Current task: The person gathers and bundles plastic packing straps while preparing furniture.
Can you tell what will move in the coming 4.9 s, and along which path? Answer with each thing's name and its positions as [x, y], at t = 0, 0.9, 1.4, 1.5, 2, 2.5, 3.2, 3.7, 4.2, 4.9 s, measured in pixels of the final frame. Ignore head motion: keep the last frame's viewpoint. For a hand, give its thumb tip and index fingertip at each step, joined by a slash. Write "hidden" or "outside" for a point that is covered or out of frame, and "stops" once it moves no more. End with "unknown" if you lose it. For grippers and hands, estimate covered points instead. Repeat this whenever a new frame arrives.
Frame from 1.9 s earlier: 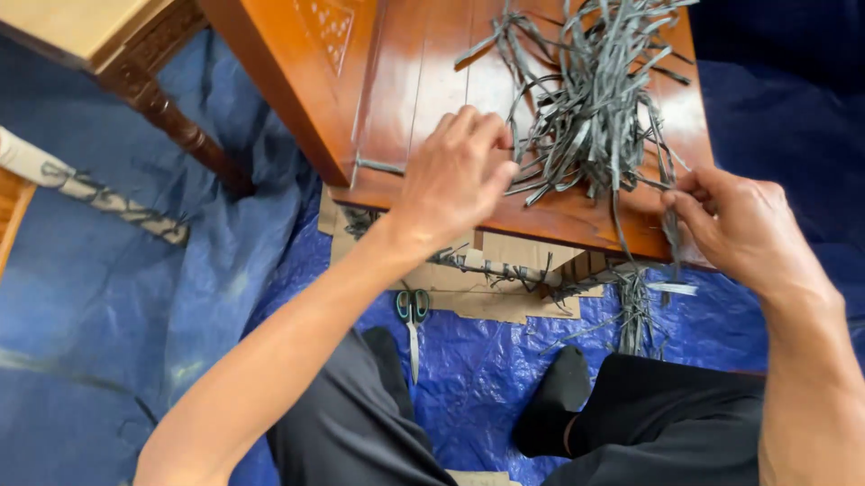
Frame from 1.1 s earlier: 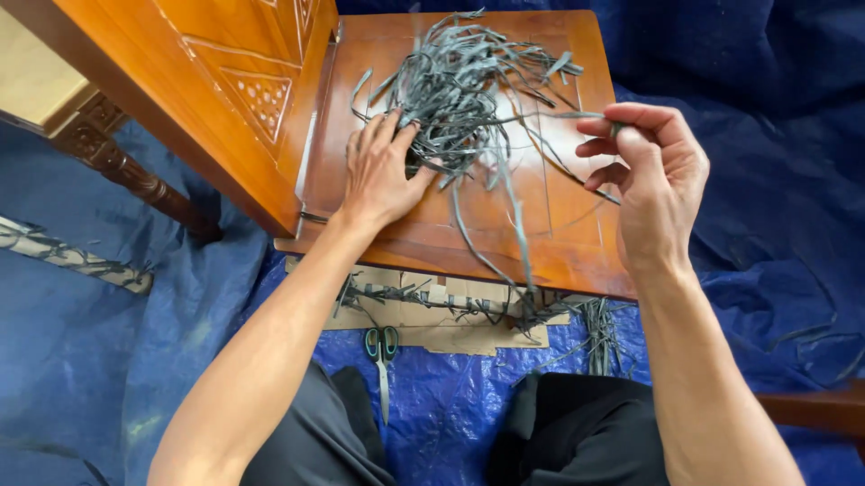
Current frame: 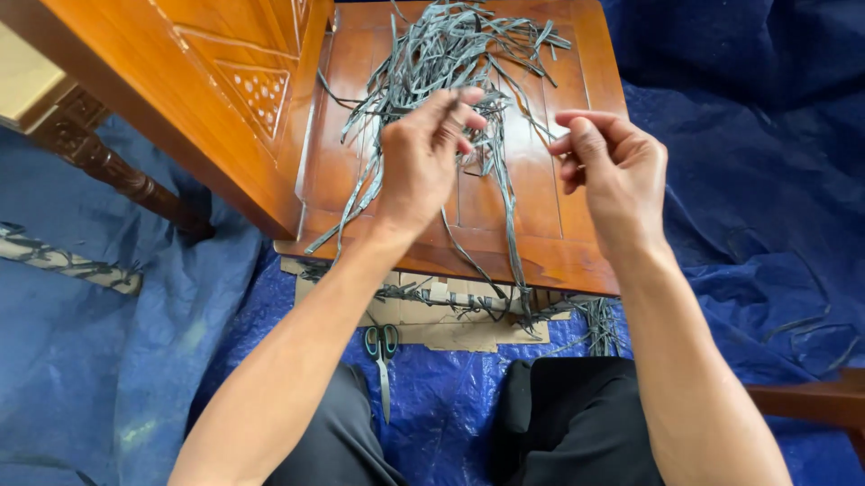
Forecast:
bundle of grey plastic straps: [561, 138] [585, 150] [556, 131] [540, 138] [521, 150] [532, 157] [530, 148] [772, 129] [814, 223] [576, 174]
left hand: [474, 111]/[483, 91] [449, 96]/[439, 57] [469, 112]/[481, 96] [483, 123]/[496, 109] [518, 167]/[514, 157] [521, 192]/[520, 181] [503, 164]/[510, 168] [400, 102]/[409, 92] [511, 161]/[512, 146] [570, 181]/[561, 169]
right hand: [574, 127]/[556, 124] [601, 145]/[591, 133] [554, 136]/[569, 148] [544, 140]/[559, 147] [534, 139]/[520, 128] [539, 142]/[520, 130] [532, 146]/[525, 150] [833, 113]/[801, 118] outside/[856, 161] [576, 182]/[566, 202]

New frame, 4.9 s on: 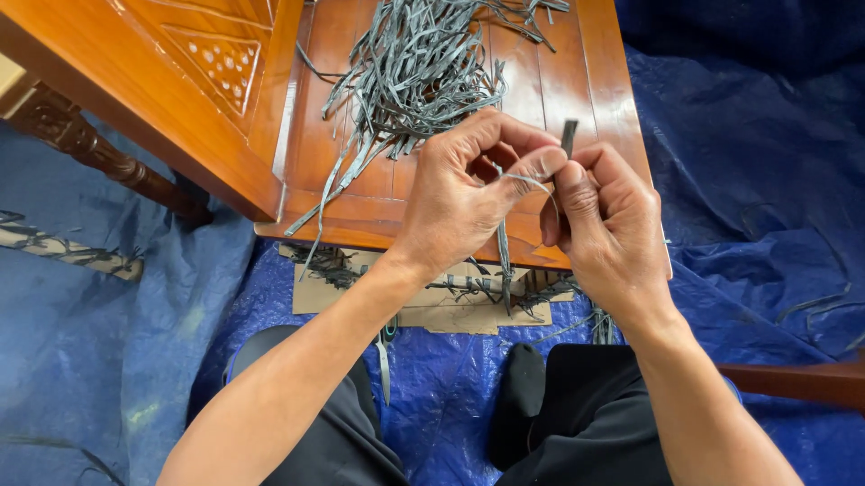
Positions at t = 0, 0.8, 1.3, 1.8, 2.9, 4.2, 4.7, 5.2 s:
bundle of grey plastic straps: [565, 155] [763, 213] [745, 217] [592, 159] [559, 155] [513, 168] [517, 161] [509, 165]
left hand: [557, 162]/[549, 150] [510, 251]/[529, 245] [514, 234]/[510, 226] [483, 136]/[477, 130] [536, 190]/[531, 179] [513, 129]/[502, 122] [507, 147]/[495, 106] [497, 134]/[505, 116]
right hand: [564, 164]/[555, 185] [864, 134]/[852, 195] outside/[829, 198] [571, 160]/[554, 171] [563, 161]/[531, 168] [509, 178]/[514, 192] [518, 173]/[506, 183] [505, 184]/[501, 205]

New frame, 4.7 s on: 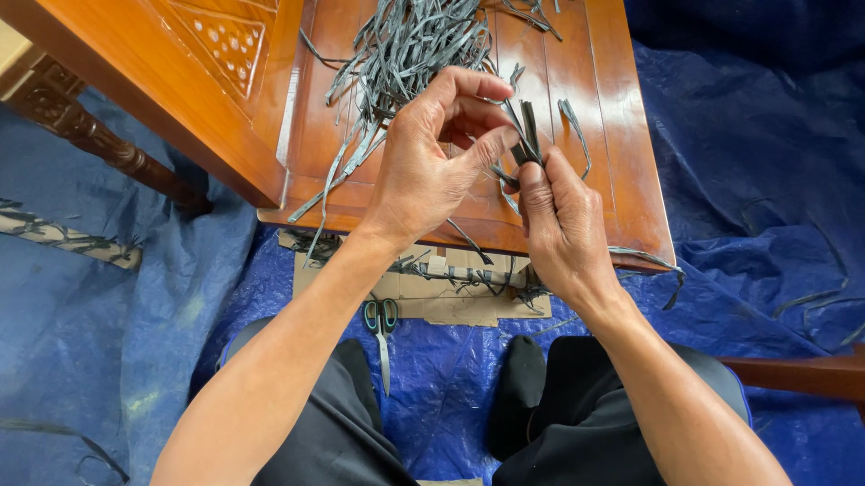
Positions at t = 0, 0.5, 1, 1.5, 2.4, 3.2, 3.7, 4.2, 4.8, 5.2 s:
tangled pile of grey plastic straps: [416, 47] [416, 47] [416, 47] [416, 47] [413, 38] [394, 56] stops
bundle of grey plastic straps: [527, 151] [519, 155] [538, 150] [761, 111] [822, 296] [668, 214] [615, 215] [573, 223] [737, 242] [766, 252]
left hand: [518, 136]/[506, 95] [508, 123]/[517, 105] [519, 166]/[507, 162] [510, 152]/[514, 123] [469, 115]/[463, 79] [427, 257]/[427, 231] [494, 229]/[492, 211] [525, 248]/[518, 227] [514, 251]/[508, 169] [534, 397]/[530, 380]
right hand: [527, 164]/[515, 174] [514, 175]/[508, 197] [533, 162]/[523, 190] [749, 118]/[687, 163] outside/[820, 303] [673, 225]/[630, 266] [597, 232]/[573, 236] [543, 226]/[550, 217] [735, 246]/[708, 233] outside/[824, 233]

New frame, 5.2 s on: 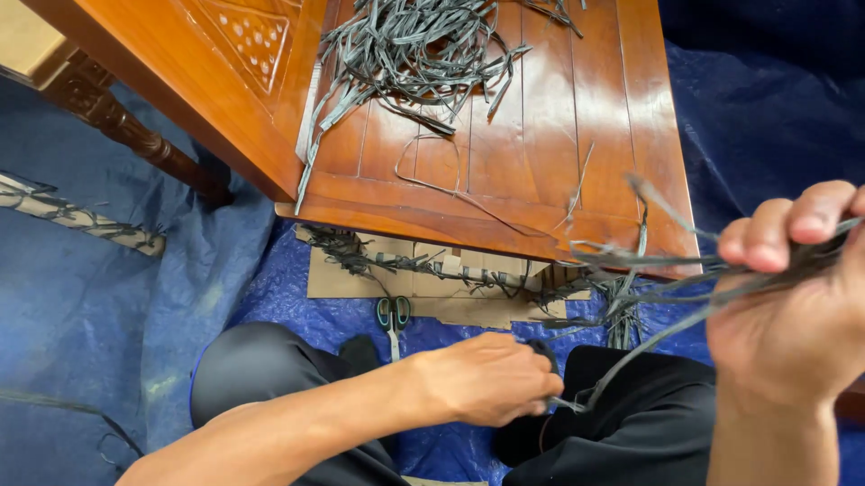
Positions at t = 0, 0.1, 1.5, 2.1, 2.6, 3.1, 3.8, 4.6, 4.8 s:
bundle of grey plastic straps: [797, 263] [793, 270] [651, 189] [618, 188] [625, 163] [628, 189] [598, 222] [693, 240] [773, 307]
left hand: [544, 400]/[541, 382] [536, 381]/[531, 355] [327, 244]/[314, 211] [459, 202]/[441, 164] [430, 162]/[450, 150] [494, 182]/[486, 174] [541, 247]/[531, 250] [429, 147]/[444, 138] [403, 148]/[428, 137]
right hand: outside/[862, 246] outside/[861, 234] [608, 195]/[626, 179] [575, 191]/[587, 188] [608, 166]/[594, 185] [597, 198]/[571, 214] [569, 224]/[562, 229] [663, 254]/[630, 270] [752, 304]/[691, 302]

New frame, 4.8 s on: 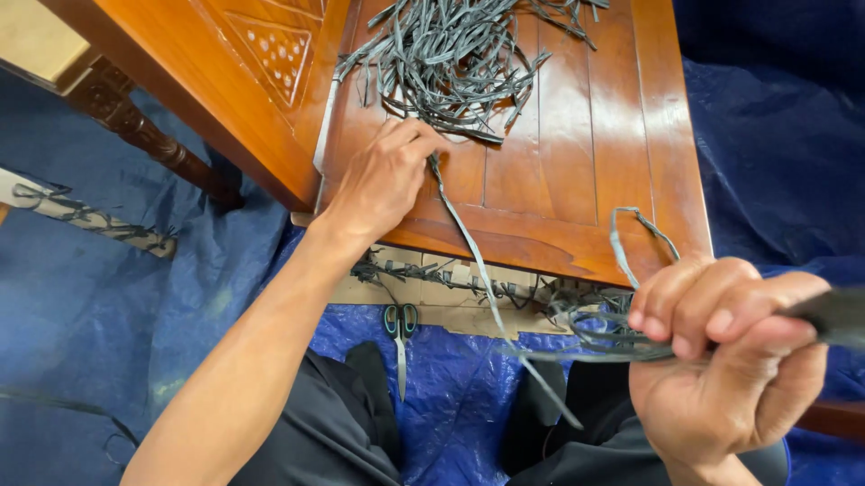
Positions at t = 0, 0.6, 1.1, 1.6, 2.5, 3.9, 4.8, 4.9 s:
bundle of grey plastic straps: [797, 324] [709, 218] [639, 232] [590, 235] [706, 216] [631, 249] [568, 256] [570, 254]
left hand: [416, 153]/[441, 142] [429, 171]/[430, 163] [443, 194]/[450, 189] [524, 263]/[540, 245] [447, 132]/[418, 63] [486, 168]/[477, 164] [533, 207]/[525, 200] [525, 197]/[515, 188]
right hand: [776, 320]/[711, 316] [697, 225]/[657, 246] [633, 242]/[602, 267] [581, 240]/[554, 251] [712, 232]/[676, 264] [605, 249]/[584, 257] [560, 270]/[533, 298] [560, 271]/[533, 299]

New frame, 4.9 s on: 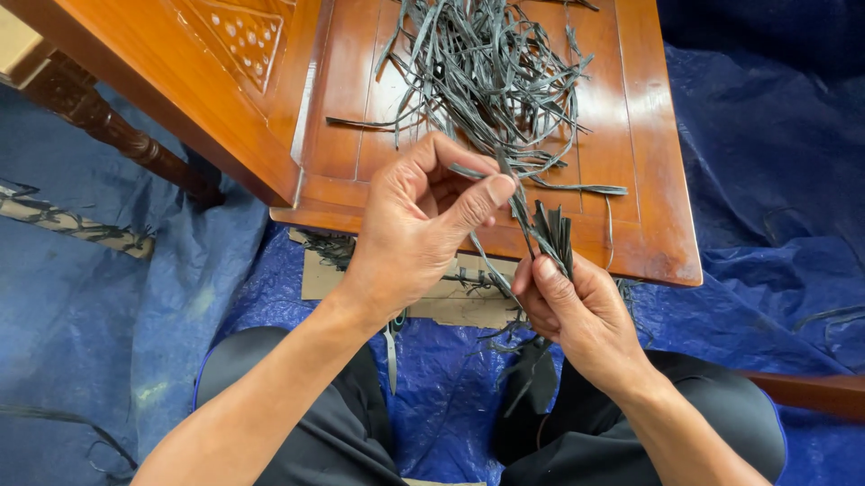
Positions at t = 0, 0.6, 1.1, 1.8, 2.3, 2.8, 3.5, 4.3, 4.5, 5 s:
bundle of grey plastic straps: [554, 247] [554, 244] [691, 225] [613, 247] [653, 234] [695, 249] [824, 297] [825, 293] [796, 280] [763, 307]
left hand: [505, 192]/[496, 184] [214, 82]/[196, 91] [108, 218]/[78, 205] [569, 222]/[550, 210] [575, 205]/[575, 186] [602, 190]/[588, 188] [492, 182]/[505, 163] [507, 163]/[505, 155] [548, 164]/[548, 153] [587, 194]/[597, 181]
right hand: [545, 265]/[519, 294] [544, 260]/[531, 288] [655, 221]/[637, 248] [607, 249]/[570, 274] [641, 226]/[614, 229] [663, 231]/[646, 228] [849, 275]/[759, 284] outside/[793, 298] [791, 299]/[754, 278] [688, 289]/[681, 298]

